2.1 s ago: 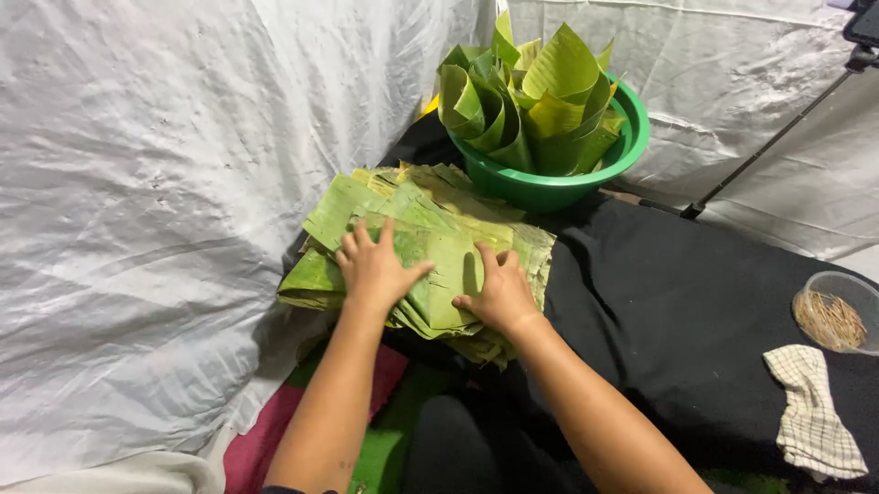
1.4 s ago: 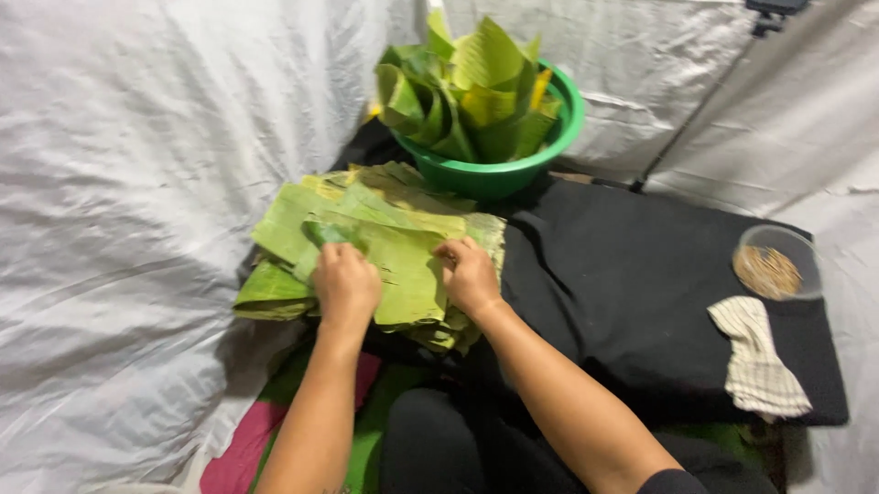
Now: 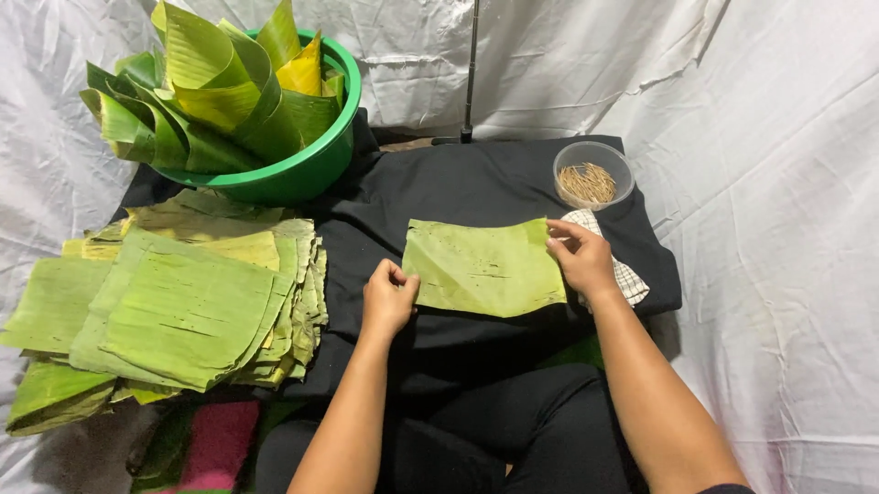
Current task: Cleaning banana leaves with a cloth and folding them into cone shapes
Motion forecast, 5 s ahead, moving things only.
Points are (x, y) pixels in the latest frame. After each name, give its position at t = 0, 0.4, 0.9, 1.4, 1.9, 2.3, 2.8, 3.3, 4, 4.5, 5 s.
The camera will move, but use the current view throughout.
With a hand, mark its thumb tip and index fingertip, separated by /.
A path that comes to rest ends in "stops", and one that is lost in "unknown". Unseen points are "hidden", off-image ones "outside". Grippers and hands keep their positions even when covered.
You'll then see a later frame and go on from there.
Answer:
rectangular banana leaf piece: (483, 266) (472, 266) (481, 264) (467, 269) (460, 273) (466, 262) (467, 268) (478, 263) (469, 271) (469, 267) (464, 265)
white checked cloth: (607, 261) (587, 248) (426, 245) (503, 242) (493, 220) (442, 258) (556, 241) (429, 259) (532, 220) (477, 269) (556, 247)
left hand: (414, 280)/(405, 286) (414, 294)/(420, 279) (421, 304)/(410, 268) (421, 309)/(405, 266) (424, 310)/(405, 267) (424, 310)/(407, 269) (425, 310)/(407, 267) (418, 307)/(408, 268) (430, 311)/(411, 267) stops
right hand: (548, 245)/(548, 225) (595, 267)/(591, 248) (424, 248)/(436, 239) (489, 262)/(494, 240) (491, 241)/(480, 217) (442, 273)/(432, 256) (563, 234)/(561, 217) (429, 264)/(418, 247) (529, 223)/(519, 206) (486, 271)/(466, 257) (567, 238)/(554, 220)

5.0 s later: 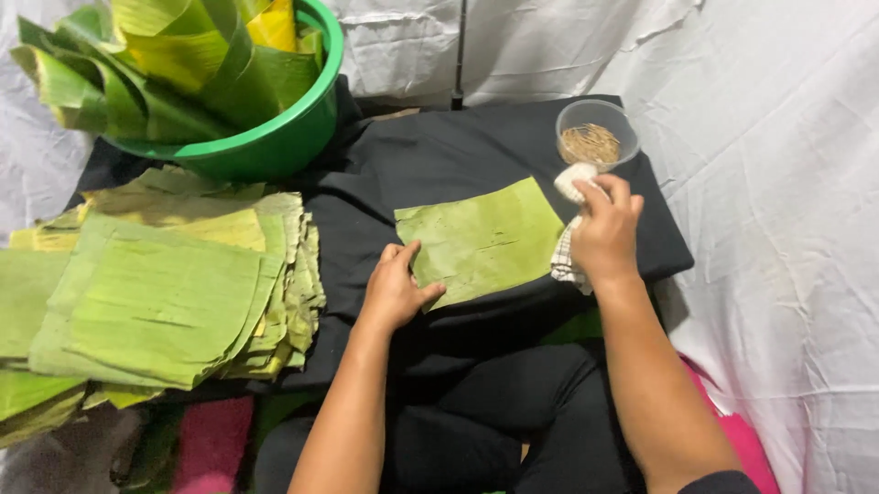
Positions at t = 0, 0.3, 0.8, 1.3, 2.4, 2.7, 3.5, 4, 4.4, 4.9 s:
rectangular banana leaf piece: (477, 243) (488, 238) (480, 245) (474, 246) (473, 246) (491, 233) (493, 232) (481, 244) (500, 231) (480, 246)
white checked cloth: (573, 220) (430, 243) (518, 207) (478, 231) (483, 206) (450, 222) (436, 248) (557, 229) (441, 230) (531, 205)
right hand: (587, 208)/(572, 189) (448, 253)/(423, 231) (525, 224)/(507, 192) (482, 224)/(454, 221) (495, 206)/(473, 185) (446, 226)/(436, 213) (448, 252)/(426, 231) (568, 223)/(547, 212) (454, 229)/(432, 218) (524, 203)/(527, 186)

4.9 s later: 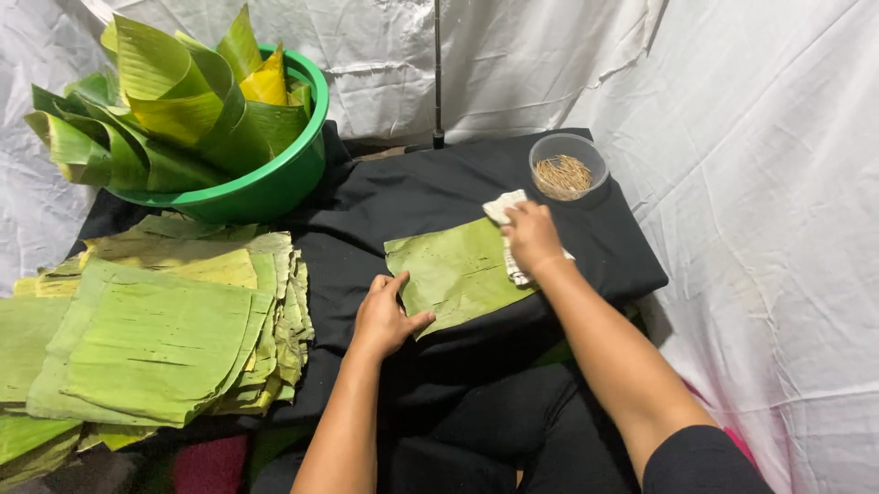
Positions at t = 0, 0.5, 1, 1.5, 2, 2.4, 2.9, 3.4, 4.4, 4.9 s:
rectangular banana leaf piece: (464, 270) (478, 260) (469, 269) (465, 253) (466, 269) (452, 269) (453, 263) (461, 264) (465, 265) (457, 267)
white checked cloth: (511, 231) (436, 283) (540, 243) (438, 270) (557, 237) (472, 261) (483, 248) (430, 252) (453, 267) (388, 243)
left hand: (430, 320)/(404, 276) (430, 319)/(406, 278) (429, 318)/(404, 275) (428, 318)/(404, 275) (426, 317)/(406, 273) (420, 316)/(401, 272) (494, 255)/(485, 229) (443, 251)/(438, 229) (457, 268)/(457, 245) (390, 257)/(391, 219)
right hand: (505, 228)/(506, 212) (442, 285)/(418, 275) (556, 238)/(534, 224) (444, 278)/(422, 268) (571, 221)/(555, 206) (471, 241)/(465, 228) (502, 251)/(498, 235) stops

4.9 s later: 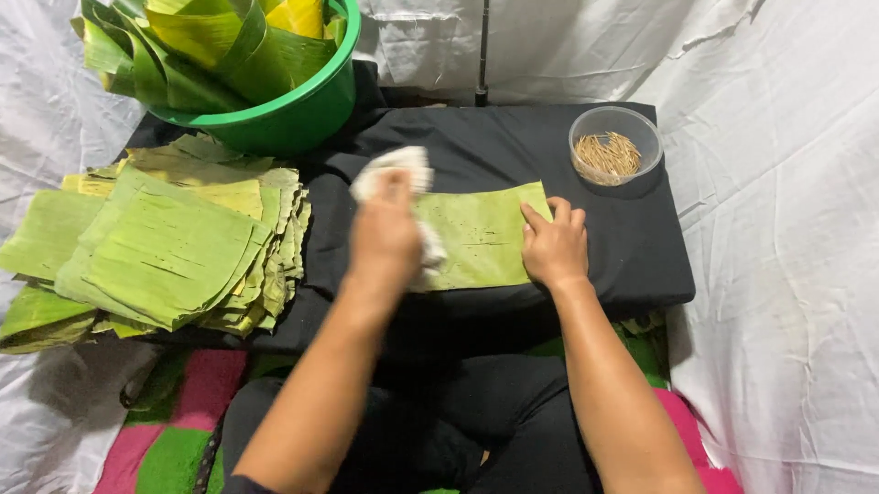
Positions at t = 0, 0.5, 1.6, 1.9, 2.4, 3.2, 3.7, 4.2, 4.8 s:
white checked cloth: (398, 202) (481, 246) (487, 249) (392, 253) (495, 219) (377, 231) (502, 246) (389, 262) (499, 255)
left hand: (397, 215)/(406, 177) (496, 252)/(492, 227) (492, 246)/(498, 222) (398, 251)/(401, 230) (502, 218)/(509, 197) (368, 220)/(374, 205) (520, 244)/(522, 223) (391, 254)/(397, 233) (525, 246)/(525, 228)

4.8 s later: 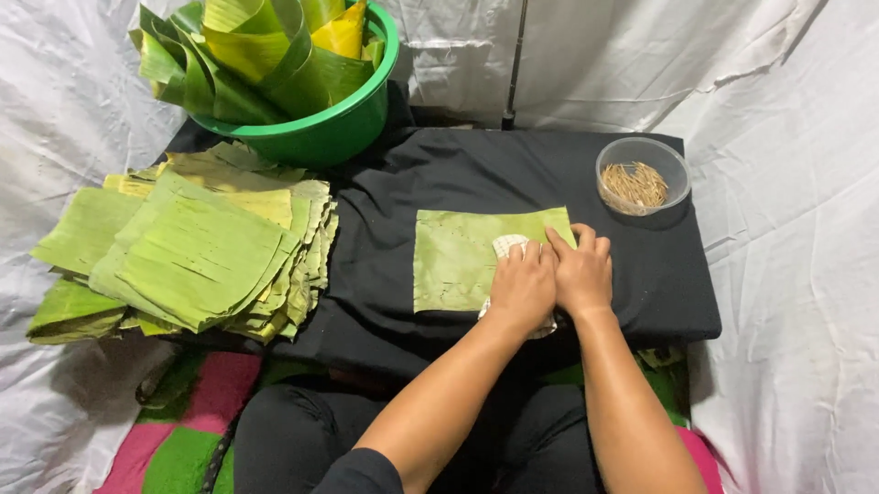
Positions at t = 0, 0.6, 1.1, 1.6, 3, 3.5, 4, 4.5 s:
rectangular banana leaf piece: (488, 259) (493, 260) (485, 258) (493, 259) (491, 259) (496, 258) (509, 223) (498, 259)
white checked cloth: (519, 274) (403, 256) (509, 241) (426, 205) (503, 244) (398, 253) stops
left hand: (547, 267)/(547, 249) (410, 235)/(413, 218) (525, 237)/(522, 226) (428, 203)/(435, 187) (513, 236)/(512, 223) (393, 235)/(399, 216) (388, 229)/(395, 212) (385, 226)/(389, 211)
right hand: (548, 253)/(547, 234) (550, 255)/(550, 233) (550, 253)/(549, 232) (546, 254)/(547, 232) (552, 253)/(551, 231) (562, 253)/(581, 211) (577, 232)/(578, 228) (576, 257)/(564, 246)

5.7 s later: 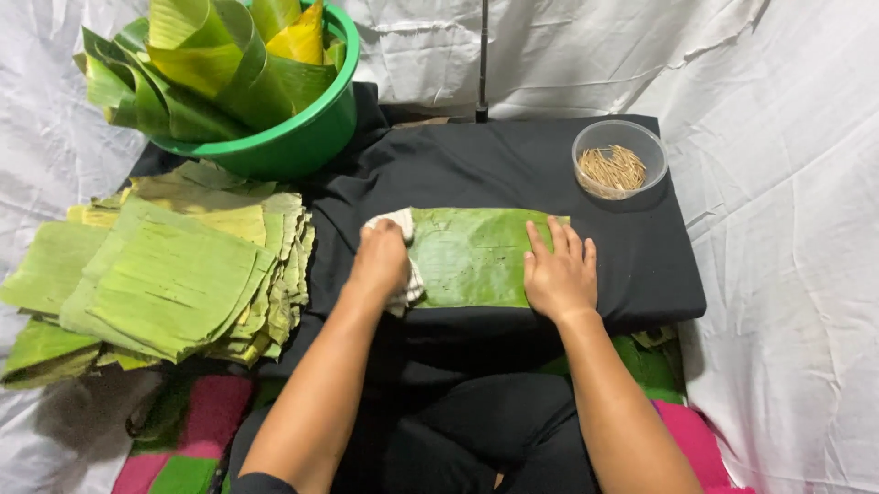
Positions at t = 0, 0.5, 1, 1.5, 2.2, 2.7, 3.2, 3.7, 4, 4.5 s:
white checked cloth: (398, 257) (510, 262) (411, 265) (523, 258) (420, 228) (492, 245) (424, 227) (475, 254) (398, 252) (503, 265)
left hand: (393, 249)/(394, 235) (528, 258)/(518, 246) (414, 263)/(417, 242) (544, 256)/(529, 232) (419, 222)/(416, 197) (498, 239)/(496, 218) (421, 219)/(420, 194) (479, 252)/(477, 228) (402, 237)/(396, 220) (508, 263)/(503, 238)
right hand: (531, 256)/(532, 229) (534, 258)/(534, 231) (530, 259)/(532, 232) (545, 266)/(544, 253) (533, 256)/(535, 229) stops

